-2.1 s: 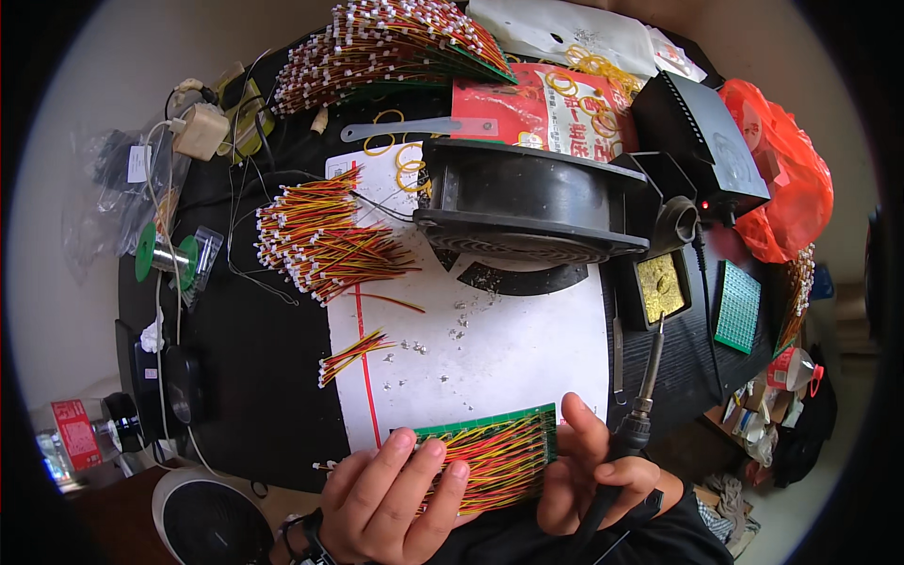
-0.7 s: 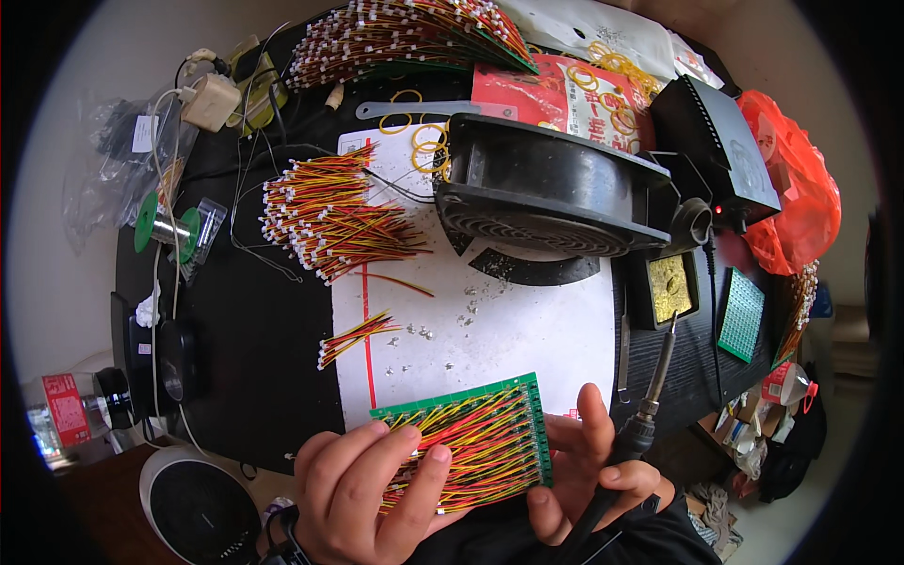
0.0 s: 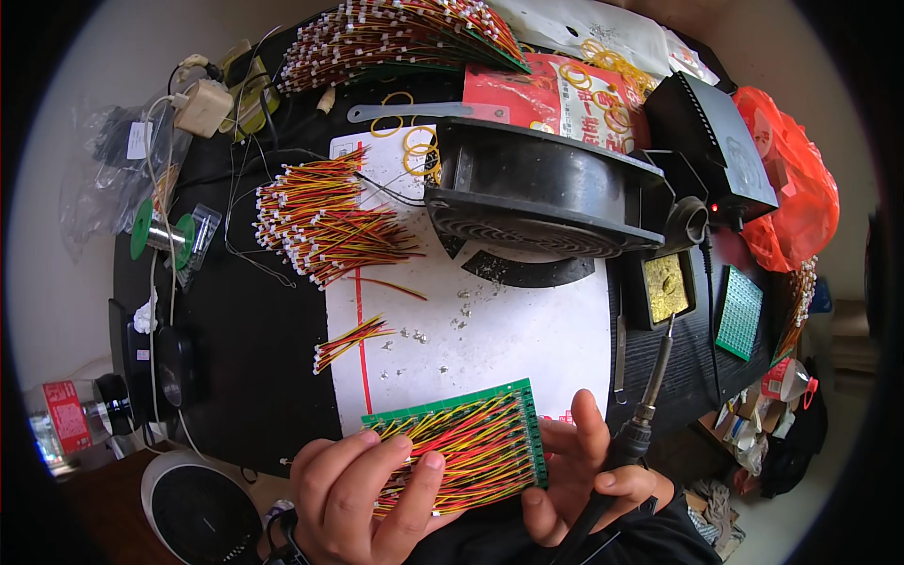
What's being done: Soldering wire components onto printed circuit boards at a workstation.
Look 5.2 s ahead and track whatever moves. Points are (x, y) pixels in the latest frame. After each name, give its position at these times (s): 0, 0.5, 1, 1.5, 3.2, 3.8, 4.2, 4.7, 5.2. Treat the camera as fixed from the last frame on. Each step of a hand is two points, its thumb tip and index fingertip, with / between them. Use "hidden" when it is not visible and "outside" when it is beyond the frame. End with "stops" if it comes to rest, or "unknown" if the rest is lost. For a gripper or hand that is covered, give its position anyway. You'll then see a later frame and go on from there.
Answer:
green circuit board with red and yellow wires: (453, 452) (451, 448) (449, 447) (448, 443) (462, 435) (464, 432) (452, 411) (462, 398) (463, 399)
soldering iron with black handle: (630, 439) (629, 436) (628, 439) (625, 441) (632, 427) (631, 430) (634, 429) (764, 273) (765, 287)
left hand: (464, 492)/(435, 459) (464, 492)/(429, 452) (464, 492)/(419, 447) (463, 485)/(423, 456) (466, 482)/(444, 458) (476, 483)/(445, 438) (472, 459)/(452, 401) (476, 442)/(451, 409) (476, 440)/(445, 418)
right hand: (515, 506)/(588, 484) (512, 508)/(586, 484) (507, 513)/(580, 478) (503, 502)/(572, 472) (501, 469)/(585, 457) (506, 466)/(578, 462) (545, 520)/(604, 441) (783, 284)/(770, 274) (779, 282)/(769, 284)

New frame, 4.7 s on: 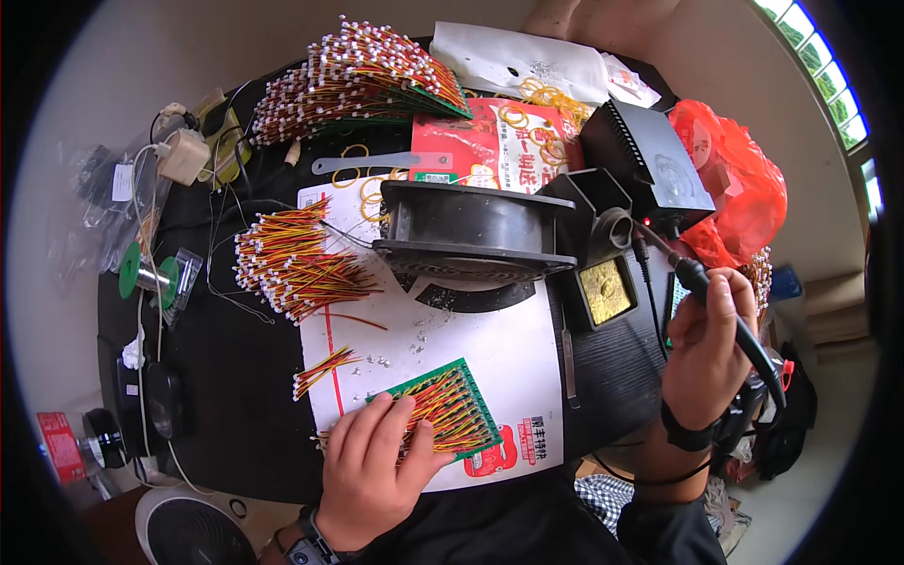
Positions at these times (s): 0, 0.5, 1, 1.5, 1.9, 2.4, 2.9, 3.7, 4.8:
soldering iron with black handle: (694, 275) (692, 289) (625, 239) stops
metal tweezers: (568, 360) (568, 360) (568, 360) (589, 386) (594, 425) (492, 477) (488, 470) (496, 450) hidden
left hand: (445, 457)/(418, 429) (445, 456)/(414, 437) (442, 451)/(409, 444) (439, 449)/(413, 433) (443, 475)/(435, 429) (426, 459)/(429, 422) (432, 452)/(417, 427) (450, 475)/(445, 400) (451, 477)/(433, 394)
right hand: (719, 282)/(707, 275) (713, 281)/(703, 284) (574, 392)/(590, 379) (612, 420)/(609, 395) (610, 450)/(612, 439) (512, 491)/(520, 491) (501, 485)/(513, 484) (504, 454)/(513, 451) (505, 438)/(502, 426)

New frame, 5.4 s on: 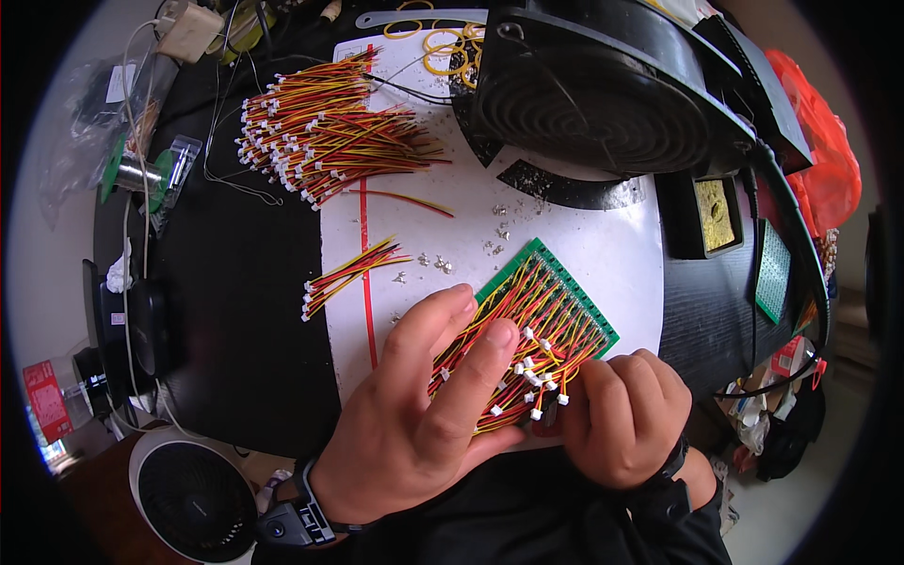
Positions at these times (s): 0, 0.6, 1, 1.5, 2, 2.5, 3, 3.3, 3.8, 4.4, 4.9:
green circuit board with red and yellow wires: (514, 345) (517, 344) (516, 341) (522, 346) (536, 354) (536, 346) (524, 340) (518, 340) (510, 336) (509, 336) (525, 317)
left hand: (511, 428)/(530, 317) (506, 430)/(510, 332) (513, 429)/(517, 365) (515, 421)/(528, 398) (527, 446)/(539, 414) (519, 422)/(539, 376) (529, 424)/(506, 354) (526, 427)/(530, 371) (524, 426)/(525, 357) (516, 428)/(483, 322) (510, 336)/(505, 313)
right hand: (573, 379)/(586, 358) (573, 359)/(587, 347) (575, 345)/(590, 340) (572, 373)/(580, 350) (561, 391)/(599, 374) (592, 382)/(625, 361) (585, 356)/(604, 340) (565, 367)/(584, 333) (569, 330)/(599, 309) (552, 334)/(575, 299) (568, 318)/(591, 295)

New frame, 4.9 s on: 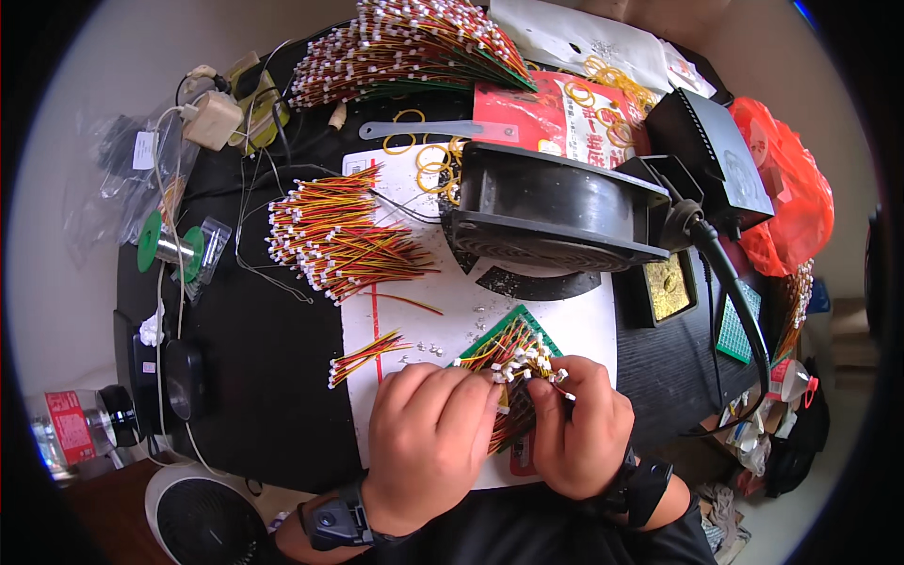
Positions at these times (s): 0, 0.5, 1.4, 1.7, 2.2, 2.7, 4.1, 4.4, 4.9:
green circuit board with red and yellow wires: (501, 384) (514, 367) (520, 369) (524, 368) (499, 389) (500, 402) (505, 406) stops
metal tweezers: hidden hidden (580, 367) (582, 340) (568, 379) (554, 411) hidden hidden hidden
left hand: (491, 398)/(486, 382) (515, 400)/(504, 390) (523, 395)/(511, 367) (523, 396)/(530, 366) (500, 409)/(509, 391) (499, 438)/(509, 417) (496, 428)/(518, 395) (491, 421)/(518, 381) (485, 422)/(527, 372)
right hand: (538, 382)/(556, 364) (547, 375)/(563, 360) (579, 376)/(586, 369) (590, 347)/(593, 348) (567, 371)/(582, 386) (560, 422)/(568, 427) (542, 450)/(553, 450) (541, 424)/(550, 433) (552, 415)/(567, 431)

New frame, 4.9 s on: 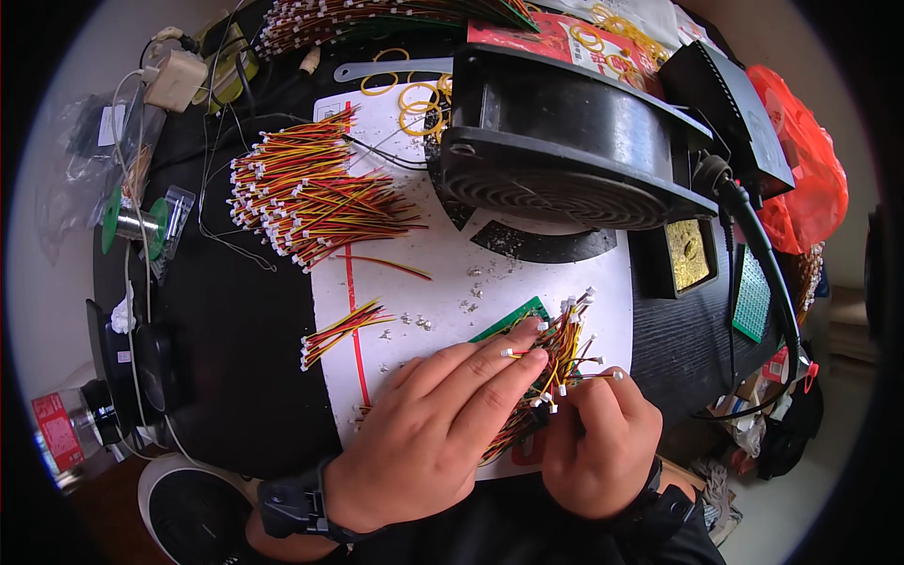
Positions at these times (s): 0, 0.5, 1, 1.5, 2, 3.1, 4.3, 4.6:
soldering iron with black handle: (733, 195) (733, 195) (733, 195) (733, 195) (733, 195) (810, 303) (820, 382) (712, 259)
metal tweezers: hidden (553, 415) (569, 403) (567, 402) (659, 371) (667, 335) stops
single red and yellow wire lead with white connector: hidden hidden hidden hidden hidden hidden (710, 526) (739, 378)
left hand: (484, 407)/(533, 349) (471, 411)/(521, 346) (470, 408)/(527, 349) (473, 404)/(524, 344) (489, 407)/(534, 374) (277, 371)/(265, 369) (714, 518)/(758, 486) (736, 430)/(769, 377)
right hand: (558, 397)/(575, 415) (557, 428)/(566, 419) (571, 417)/(577, 413) (573, 410)/(583, 413) (658, 396)/(664, 391) (818, 357)/(819, 320) (806, 476)/(808, 391) (696, 502)/(735, 361)

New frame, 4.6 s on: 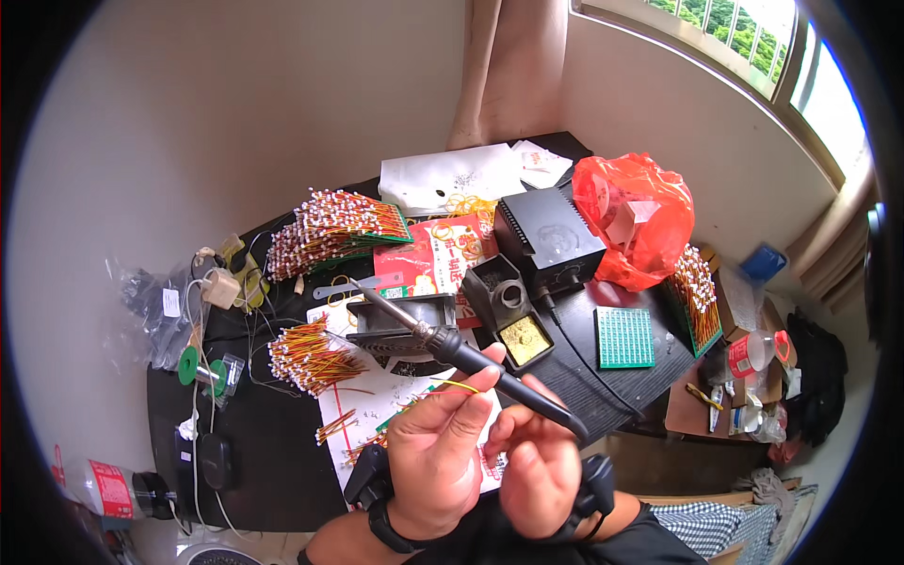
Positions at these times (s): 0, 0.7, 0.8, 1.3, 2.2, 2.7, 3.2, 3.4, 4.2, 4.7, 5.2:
soldering iron with black handle: (448, 346) (554, 399) (566, 368) (544, 401) (465, 451) (458, 444) (453, 438) (453, 439) (460, 443) (465, 451) (457, 451)
single red and yellow wire lead with white connector: (452, 384) (509, 496) (494, 493) (433, 477) (442, 449) (444, 446) (448, 445) (448, 446) (446, 447) (440, 452) (432, 439)
left hand: (480, 410)/(491, 382) (491, 497)/(502, 487) (448, 497)/(454, 489) (432, 488)/(431, 482) (425, 466)/(433, 451) (433, 455)/(434, 450) (434, 456)/(434, 451) (434, 459)/(436, 451) (434, 461)/(436, 451) (425, 466)/(427, 454) (422, 459)/(424, 452)
right hand: (514, 466)/(526, 386) (603, 447)/(599, 364) (582, 425)/(591, 355) (574, 440)/(598, 398) (489, 476)/(497, 461) (479, 474)/(489, 454) (474, 468)/(491, 450) (475, 471)/(491, 450) (475, 475)/(492, 453) (486, 481)/(499, 461) (476, 483)/(501, 469)

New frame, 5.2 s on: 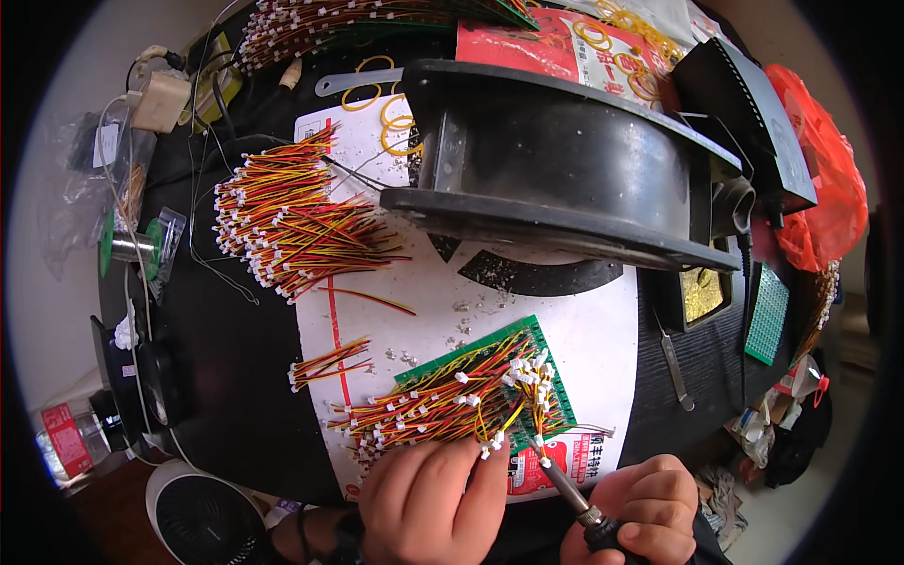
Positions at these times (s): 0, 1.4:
soldering iron with black handle: (603, 535) (576, 502)
left hand: (483, 455)/(491, 450) (489, 446)/(498, 432)
right hand: (596, 563)/(632, 529) (563, 516)/(603, 496)

